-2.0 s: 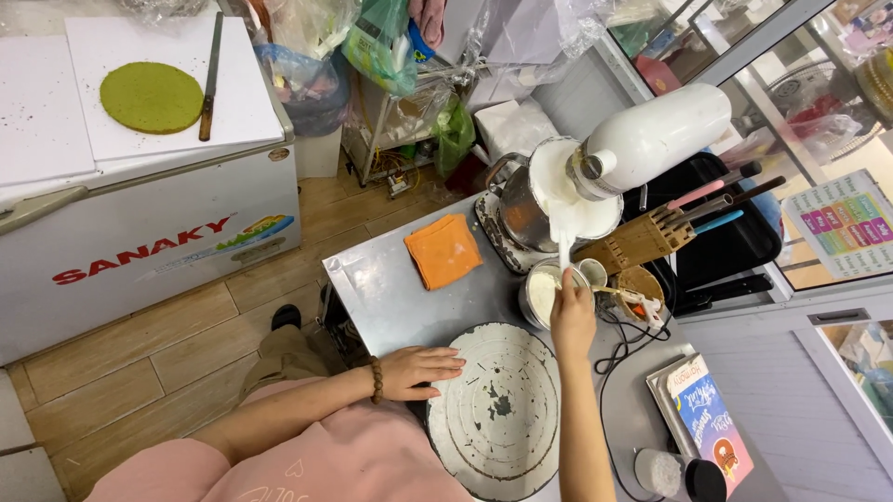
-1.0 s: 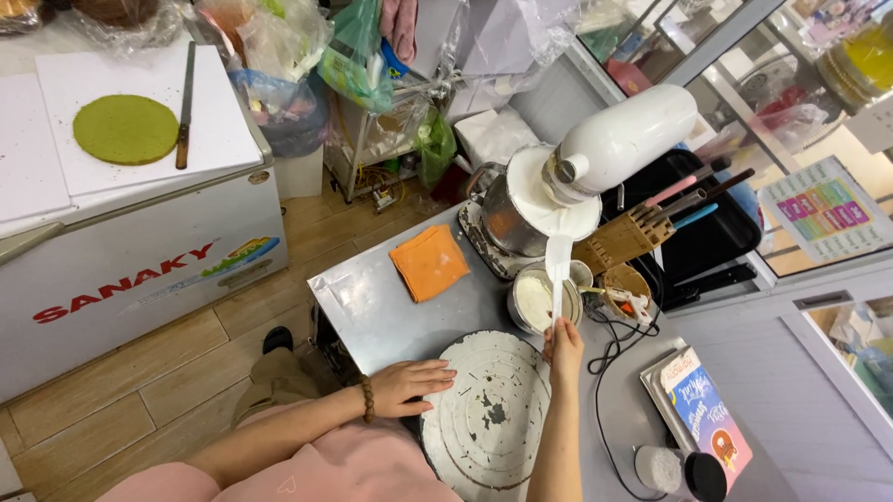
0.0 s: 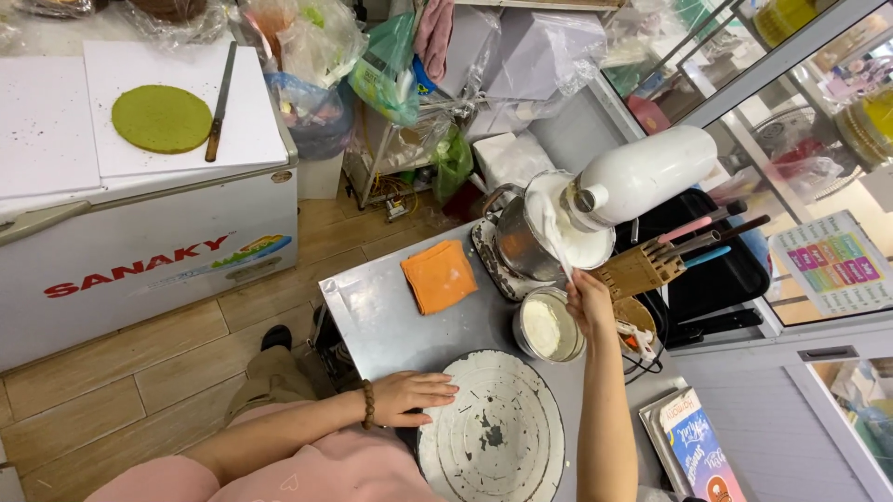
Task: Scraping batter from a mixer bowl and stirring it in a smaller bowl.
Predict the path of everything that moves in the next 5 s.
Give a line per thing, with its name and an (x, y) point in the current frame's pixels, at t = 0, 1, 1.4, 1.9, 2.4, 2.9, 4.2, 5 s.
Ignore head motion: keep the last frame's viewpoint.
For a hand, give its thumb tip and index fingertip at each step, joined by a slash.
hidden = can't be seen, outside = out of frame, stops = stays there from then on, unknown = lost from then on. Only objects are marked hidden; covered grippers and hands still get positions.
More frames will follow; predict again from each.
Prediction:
white spatula: (558, 248) (564, 243) (562, 240) (556, 258) (601, 299) (631, 249) (580, 267) (574, 303)
right hand: (576, 273)/(565, 269) (574, 289)/(574, 264) (573, 287)/(574, 263) (562, 302)/(564, 280) (618, 337)/(614, 325) (652, 265)/(652, 261) (595, 296)/(575, 303) (584, 343)/(572, 357)

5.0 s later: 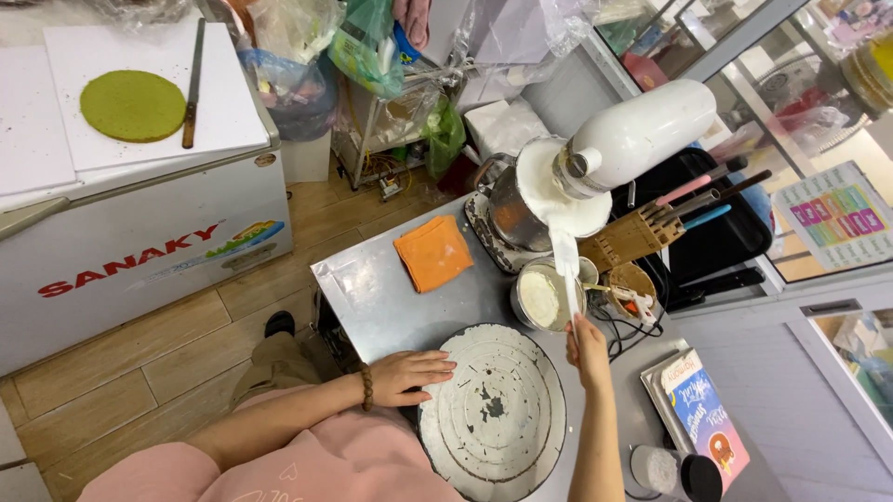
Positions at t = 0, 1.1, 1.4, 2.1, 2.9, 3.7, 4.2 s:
white spatula: (569, 276) (554, 235) (563, 245) (593, 241) (562, 255) (556, 244) (586, 269)
right hand: (581, 316)/(569, 331) (572, 254)/(561, 257) (587, 281)/(579, 279) (622, 281)/(622, 268) (602, 298)/(600, 279) (565, 280)/(563, 259) (589, 308)/(581, 302)

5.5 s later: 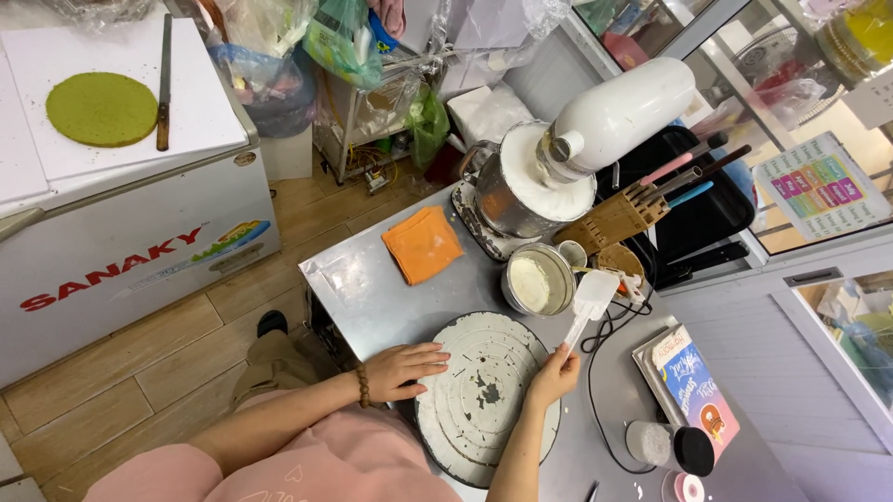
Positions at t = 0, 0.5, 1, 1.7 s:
white spatula: (586, 310) (598, 311) (591, 308) (602, 279)
left hand: (424, 390)/(444, 368) (421, 386)/(444, 365) (421, 386)/(443, 365) (435, 372)/(444, 363)
right hand: (566, 344)/(556, 352) (572, 352)/(573, 345) (567, 350)/(582, 344) (610, 319)/(613, 319)

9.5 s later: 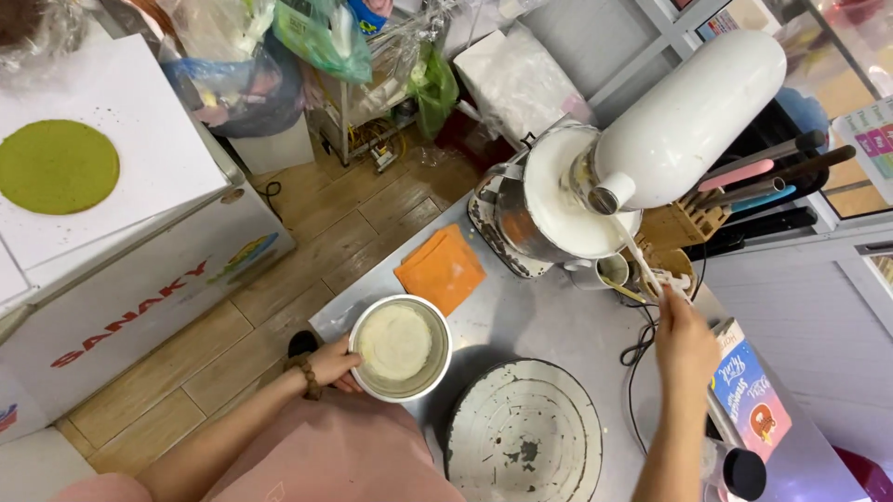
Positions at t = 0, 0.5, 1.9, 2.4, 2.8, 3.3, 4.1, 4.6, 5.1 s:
white spatula: (636, 254) (613, 266) (618, 268) (572, 273) (633, 286) (567, 217) (599, 245) (580, 234) (599, 221)
small round metal bowl: (399, 347) (462, 328) (557, 328) stops
left hand: (360, 355)/(363, 327) (420, 322)/(425, 308) (523, 331)/(511, 313) (433, 340)/(436, 337) (352, 365)/(354, 322) (352, 377)/(361, 315) (350, 373)/(362, 314) (347, 362)/(363, 312) (350, 370)/(360, 312)
right hand: (667, 300)/(671, 293) (646, 287)/(644, 281) (660, 313)/(652, 305) (582, 326)/(584, 299) (653, 342)/(654, 316) (585, 234)/(581, 225) (620, 300)/(621, 278) (606, 282)/(609, 262) (631, 282)/(632, 259)

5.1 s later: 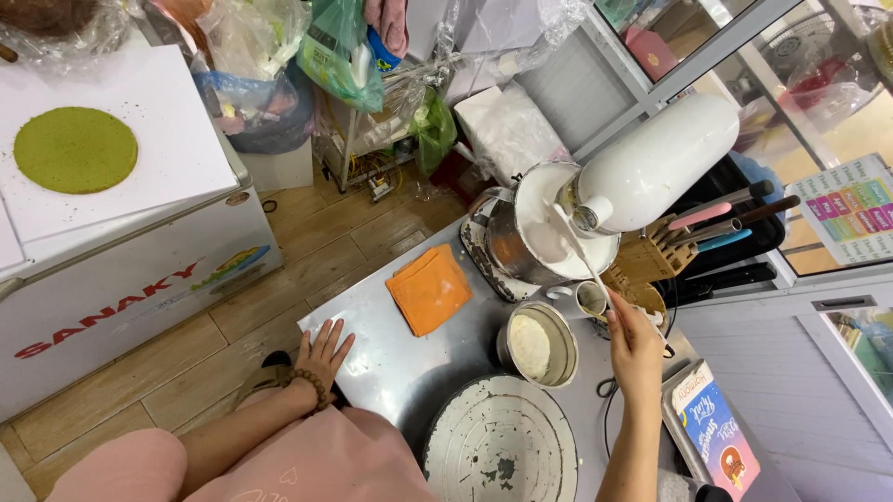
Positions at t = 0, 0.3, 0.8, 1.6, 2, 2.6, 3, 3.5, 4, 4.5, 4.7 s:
white spatula: (582, 254) (564, 274) (586, 314) (615, 334) (597, 289) (631, 386) (633, 363) (629, 273) (574, 262) (583, 260) (576, 279)
left hand: (334, 391)/(349, 333) (334, 387)/(350, 332) (337, 394)/(351, 332) (334, 390)/(350, 330) (324, 374)/(350, 330) (323, 372)/(347, 325) (323, 369)/(347, 325) (326, 374)/(348, 328) (322, 370)/(349, 329) stops
right hand: (609, 310)/(611, 289) (573, 316)/(576, 296) (614, 375)/(619, 359) (643, 381)/(630, 380) (594, 341)/(604, 320) (603, 410)/(595, 408) (598, 390)/(584, 393) (656, 307)/(658, 305) (604, 289)/(598, 291) (611, 312)/(608, 293) (596, 326)/(594, 303)

